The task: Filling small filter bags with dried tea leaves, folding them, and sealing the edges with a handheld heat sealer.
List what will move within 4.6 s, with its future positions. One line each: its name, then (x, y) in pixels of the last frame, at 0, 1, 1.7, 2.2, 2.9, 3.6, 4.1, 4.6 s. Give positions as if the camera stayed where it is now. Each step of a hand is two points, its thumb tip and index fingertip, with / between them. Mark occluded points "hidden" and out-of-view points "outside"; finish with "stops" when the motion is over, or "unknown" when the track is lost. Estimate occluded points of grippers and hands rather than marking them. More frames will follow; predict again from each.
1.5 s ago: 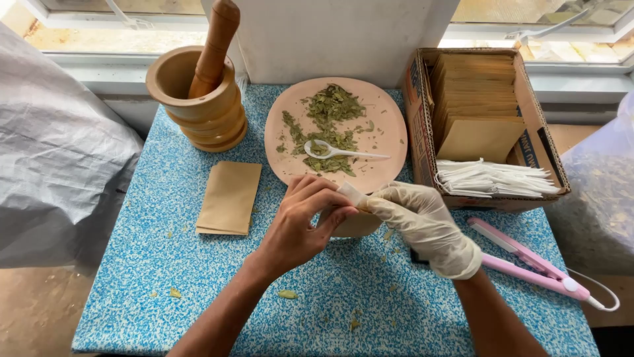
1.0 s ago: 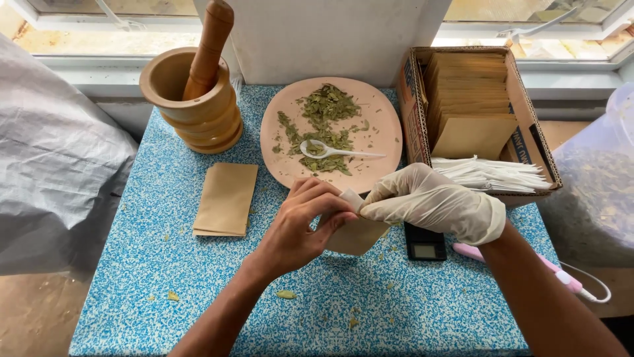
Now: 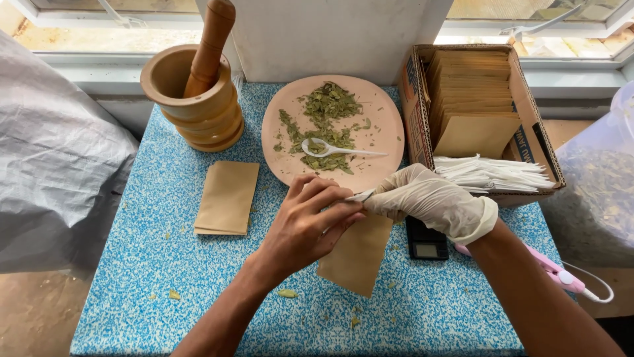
brown kraft paper pouch: (357, 251) (357, 255) (351, 260) (377, 240) (368, 231) (340, 194) (335, 196) (337, 199)
filled white filter tea bag: (358, 197) (355, 190) (355, 193) (353, 195) (313, 152) (341, 150) (346, 156) (350, 158)
left hand: (361, 212)/(360, 210) (362, 211)/(356, 210) (360, 207)/(354, 206) (363, 213)/(353, 212) (339, 187)/(321, 170) (365, 226)/(335, 156) (354, 215)/(342, 162) (356, 218)/(344, 165)
right hand: (369, 211)/(386, 215) (375, 207)/(369, 208) (356, 226)/(354, 215) (365, 214)/(360, 209) (384, 198)/(384, 197) (362, 199)/(360, 191) (345, 206)/(347, 192) (346, 208)/(346, 198)

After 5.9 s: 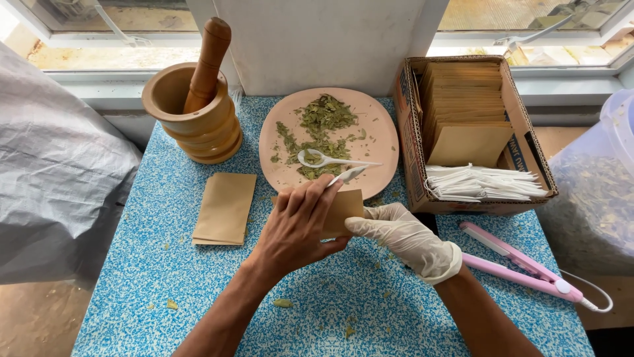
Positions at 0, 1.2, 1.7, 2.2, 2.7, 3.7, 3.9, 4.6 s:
filled white filter tea bag: (347, 176) (348, 178) (352, 180) stops
right hand: (346, 230)/(343, 224) (335, 241)/(330, 223) (336, 244)/(330, 219) (337, 244)/(330, 226) (340, 240)/(333, 222) (335, 241)/(331, 231) (335, 241)/(332, 235) (338, 237)/(335, 223)

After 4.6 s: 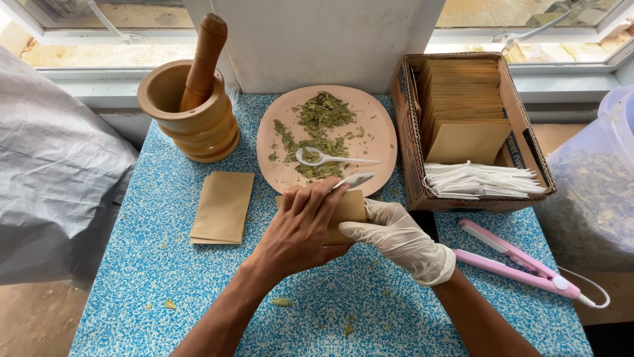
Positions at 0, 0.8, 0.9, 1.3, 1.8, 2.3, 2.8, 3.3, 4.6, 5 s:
brown kraft paper pouch: (335, 216) (333, 214) (333, 214) (334, 214) (333, 214) (332, 213) (324, 206) (324, 208) (324, 210) (329, 221)
filled white filter tea bag: (354, 180) (351, 178) (354, 178) (352, 180) (353, 181) (352, 180) (338, 168) (339, 171) (334, 167) (331, 181)
left hand: (350, 235)/(348, 184) (352, 237)/(342, 184) (351, 236)/(345, 183) (353, 235)/(344, 183) (352, 238)/(343, 185) (353, 239)/(340, 185) (341, 228)/(331, 174) (342, 231)/(334, 176) (342, 238)/(332, 178) (346, 258)/(340, 194)
right hand: (336, 235)/(333, 222) (331, 233)/(329, 211) (329, 232)/(327, 211) (330, 233)/(326, 213) (333, 239)/(328, 223) (337, 235)/(333, 215) (342, 216)/(346, 198) (344, 221)/(342, 200) (345, 226)/(348, 200) (337, 259)/(330, 206)

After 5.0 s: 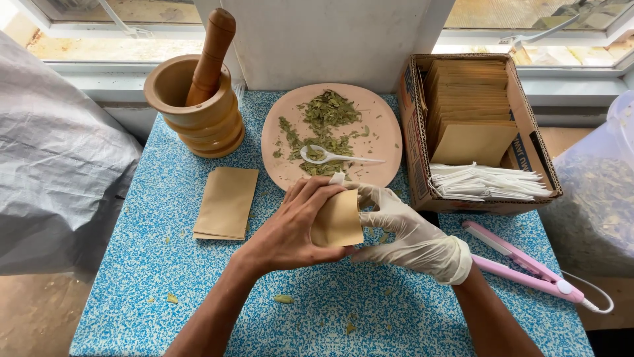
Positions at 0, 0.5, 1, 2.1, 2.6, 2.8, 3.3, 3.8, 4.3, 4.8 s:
brown kraft paper pouch: (334, 219) (338, 220) (342, 228) (335, 195) (321, 183) (320, 182) (355, 151) (342, 190) stops
filled white filter tea bag: (337, 179) (343, 182) (345, 193) (308, 157) (299, 157) (296, 158) (274, 151) (309, 146) (322, 147) (329, 154)
left hand: (351, 257)/(346, 193) (350, 270)/(341, 193) (345, 269)/(345, 203) (330, 221)/(321, 158) (313, 190)/(313, 164) (312, 185)/(309, 163) (338, 206)/(279, 142) (324, 217)/(316, 160) (321, 213)/(316, 162) (321, 213)/(319, 165)
right hand: (342, 258)/(335, 204) (353, 234)/(342, 220) (356, 232)/(345, 223) (354, 226)/(350, 211) (351, 212)/(360, 195) (351, 211)/(364, 184) (368, 183)/(381, 152) (376, 191)/(381, 180) (364, 210)/(369, 191) (355, 215)/(357, 190)

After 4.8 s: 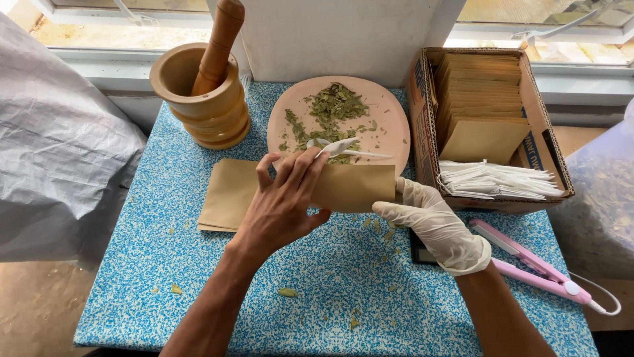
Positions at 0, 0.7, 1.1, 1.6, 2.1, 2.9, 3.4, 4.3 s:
filled white filter tea bag: (337, 147) (337, 148) (339, 151) (339, 154) (342, 159) (332, 148) (333, 147) (330, 155)
left hand: (327, 206)/(326, 157) (323, 203)/(328, 157) (326, 206)/(331, 159) (329, 207)/(334, 163) (332, 211)/(339, 169) (314, 201)/(320, 154) (319, 199)/(320, 152) (332, 217)/(331, 160)
right hand: (362, 209)/(364, 184) (363, 201)/(354, 198) (384, 208)/(377, 213) (371, 204)/(358, 202) (360, 195)/(350, 197) (395, 186)/(383, 190) (406, 200)/(391, 204) (416, 204)/(390, 210)

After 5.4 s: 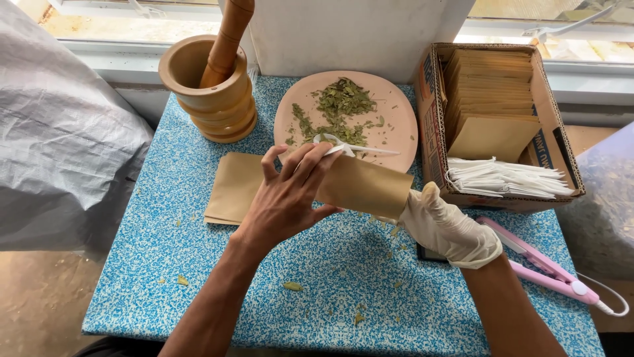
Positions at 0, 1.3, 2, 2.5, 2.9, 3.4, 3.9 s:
brown kraft paper pouch: (359, 183) (365, 182) (355, 202) (354, 218) (345, 209) (346, 211) (342, 206)
filled white filter tea bag: (340, 149) (321, 140) (347, 148) (369, 185) (359, 172) (361, 174) (385, 177)
left hand: (338, 212)/(337, 153) (336, 216)/(318, 138) (365, 227)/(347, 160) (364, 234)/(367, 195) (348, 223)/(357, 182) (348, 223)/(362, 185) (343, 217)/(360, 178)
right hand: (424, 163)/(363, 176) (443, 154)/(370, 173) (429, 169)/(359, 176) (411, 181)/(349, 187) (405, 188)/(355, 191) (375, 193)/(389, 163) (390, 179)/(397, 173)

